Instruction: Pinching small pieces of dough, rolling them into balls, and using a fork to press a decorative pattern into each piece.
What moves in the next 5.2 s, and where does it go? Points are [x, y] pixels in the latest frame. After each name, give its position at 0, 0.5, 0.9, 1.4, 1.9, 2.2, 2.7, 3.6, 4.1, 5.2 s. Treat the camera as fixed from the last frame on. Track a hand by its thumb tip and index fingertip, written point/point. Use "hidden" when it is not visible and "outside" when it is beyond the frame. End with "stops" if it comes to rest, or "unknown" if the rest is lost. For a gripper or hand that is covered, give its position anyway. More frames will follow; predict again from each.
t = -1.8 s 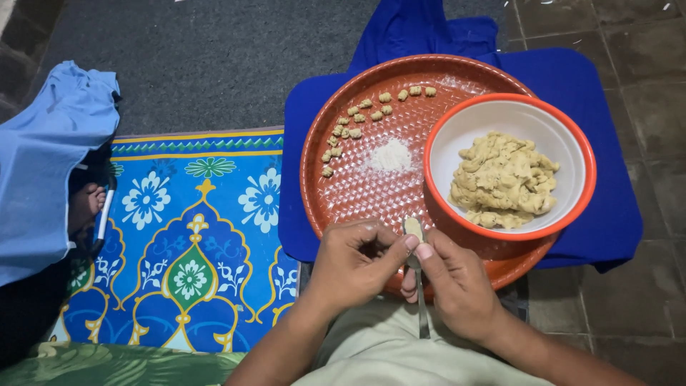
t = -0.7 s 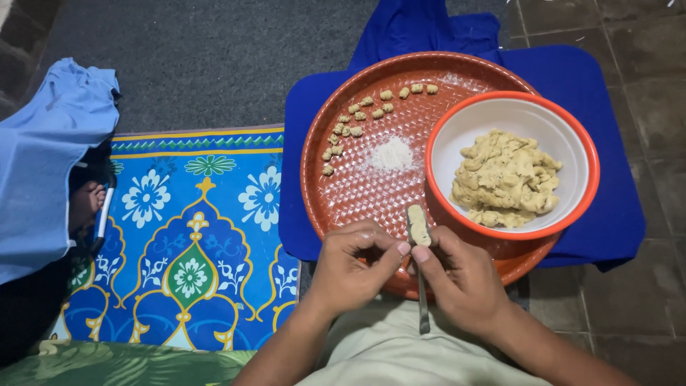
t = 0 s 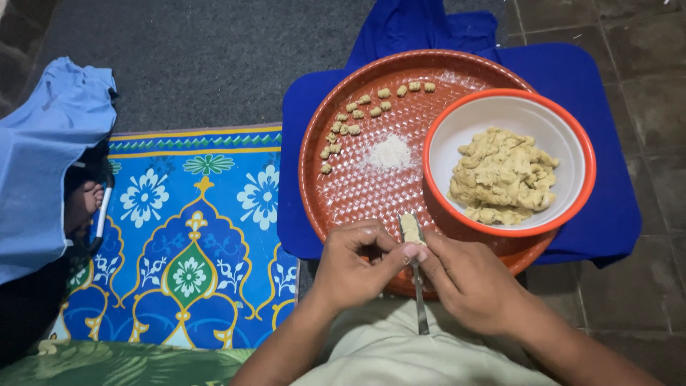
metal fork: [416, 272] [414, 276] [405, 266] [410, 269] [411, 267] [400, 262] [404, 253] [412, 253] [418, 255] [406, 248]
small piece of dough: [411, 228] [405, 228] [390, 211] [401, 216] [405, 220] [398, 216] [405, 203] [413, 210] [418, 222] [404, 207]
left hand: [411, 254]/[399, 261] [411, 244]/[385, 269] [394, 224]/[408, 230] [398, 225]/[423, 256] [393, 222]/[422, 268] [381, 213]/[404, 257] [388, 209]/[418, 240] [413, 243]/[424, 260] [417, 248]/[439, 254] [411, 241]/[431, 237]
right hand: [424, 260]/[418, 260] [424, 263]/[426, 272] [427, 272]/[411, 271] [502, 188]/[504, 183] [504, 179]/[507, 174] [502, 179]/[507, 174] [502, 178]/[504, 172] [443, 240]/[419, 218] [424, 243]/[419, 209] [431, 240]/[420, 218]

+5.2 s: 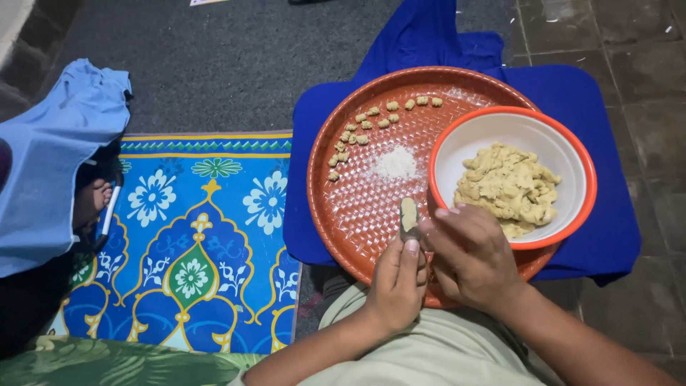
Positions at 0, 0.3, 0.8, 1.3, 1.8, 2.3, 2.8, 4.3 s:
metal fork: [409, 253] [407, 252] [411, 251] [409, 249] [416, 252] [425, 253] stops
small piece of dough: [408, 213] [403, 214] [408, 212] [410, 207] [421, 209] [431, 213] stops
left hand: [414, 246]/[434, 244] [411, 248]/[422, 257] [412, 255]/[433, 249] [410, 251]/[430, 253] [417, 256]/[437, 259] [425, 262]/[442, 268] [424, 262]/[441, 271] [425, 264]/[444, 266]
right hand: [434, 247]/[425, 224] [435, 245]/[418, 223] [415, 261]/[399, 234] [421, 238]/[405, 216] [447, 206]/[414, 218] [453, 205]/[419, 224] [445, 217]/[424, 224] [429, 233]/[427, 209]

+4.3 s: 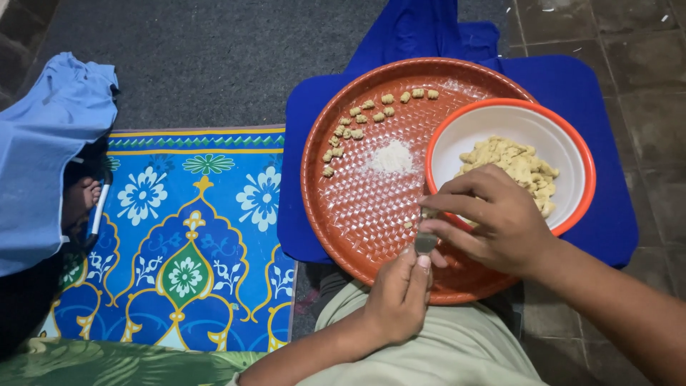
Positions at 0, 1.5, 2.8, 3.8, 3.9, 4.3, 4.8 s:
right hand: [428, 231]/[426, 206] [443, 234]/[430, 232] [434, 238]/[434, 230] [442, 218]/[436, 204] [440, 212]/[433, 199] [432, 203]/[439, 196] [434, 194]/[432, 205]

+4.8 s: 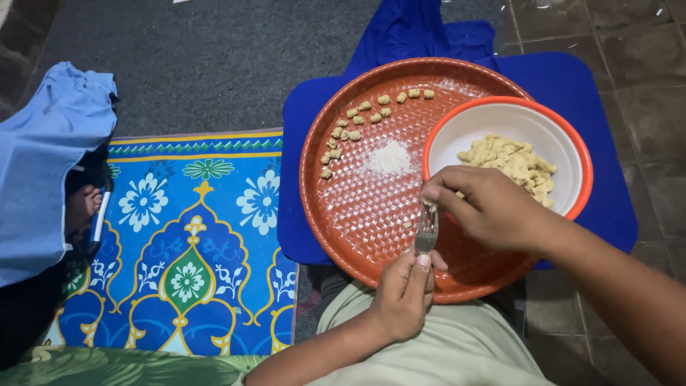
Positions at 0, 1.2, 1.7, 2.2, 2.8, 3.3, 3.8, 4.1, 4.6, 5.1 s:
metal fork: [424, 248] [383, 206] [391, 206] [406, 223] [415, 223] stops
small piece of dough: [428, 200] [435, 209] [514, 158] hidden hidden hidden hidden hidden hidden hidden
left hand: [424, 260]/[442, 270] [415, 213]/[416, 202] [412, 212]/[425, 208] [398, 210]/[436, 221] [407, 213]/[444, 226] stops
right hand: [430, 194]/[428, 204] [448, 222]/[438, 200] [508, 162]/[501, 163] [509, 151]/[491, 130] [464, 151]/[469, 146] [466, 152]/[478, 145] [503, 134]/[498, 134] [520, 130]/[539, 141] [532, 149]/[546, 148] [546, 165]/[540, 153]

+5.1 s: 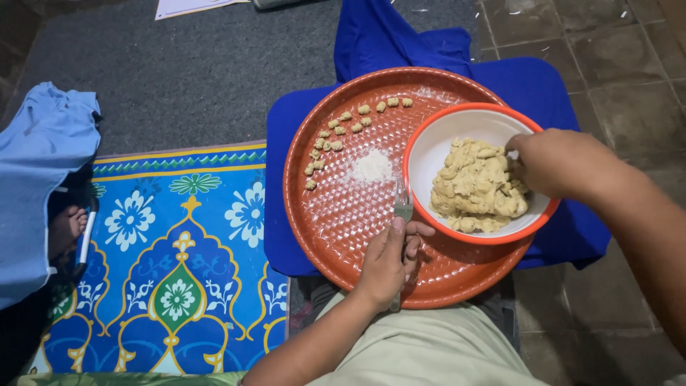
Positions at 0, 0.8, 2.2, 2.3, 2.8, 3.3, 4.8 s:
metal fork: [401, 232] [408, 235] [413, 236] [413, 235] [410, 238] hidden [416, 267]
small piece of dough: hidden [470, 192] [418, 201] [417, 201] [410, 215] hidden [419, 226]
left hand: [394, 219]/[430, 233] [400, 223]/[438, 236] [412, 239]/[427, 255] [411, 240]/[427, 252] [415, 253]/[425, 257] [407, 251]/[415, 255] [404, 234]/[392, 233]
right hand: [523, 169]/[517, 157] [479, 182]/[454, 187] [419, 222]/[422, 190] [415, 228]/[418, 187] [409, 240]/[413, 200] [394, 263]/[401, 208] [436, 224]/[406, 253]

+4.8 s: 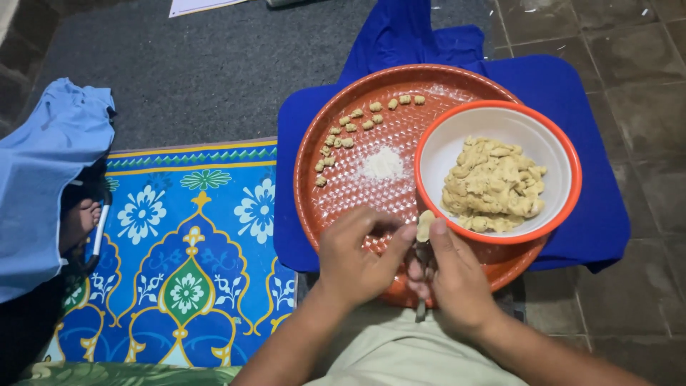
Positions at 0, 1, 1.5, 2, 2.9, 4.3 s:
metal fork: [422, 266] [422, 265] [418, 262] [415, 263] [412, 265] [410, 273]
small piece of dough: [426, 225] [424, 224] [416, 218] [413, 225] [407, 226] [406, 237]
left hand: [410, 232]/[398, 231] [415, 237]/[427, 236] [414, 230]/[422, 244] [411, 239]/[429, 248] [416, 247]/[422, 257] [424, 255]/[392, 284]
right hand: [443, 223]/[411, 252] [441, 238]/[413, 257] [432, 245]/[412, 260] [427, 256]/[406, 276] [421, 258]/[403, 283] [420, 277]/[409, 282]

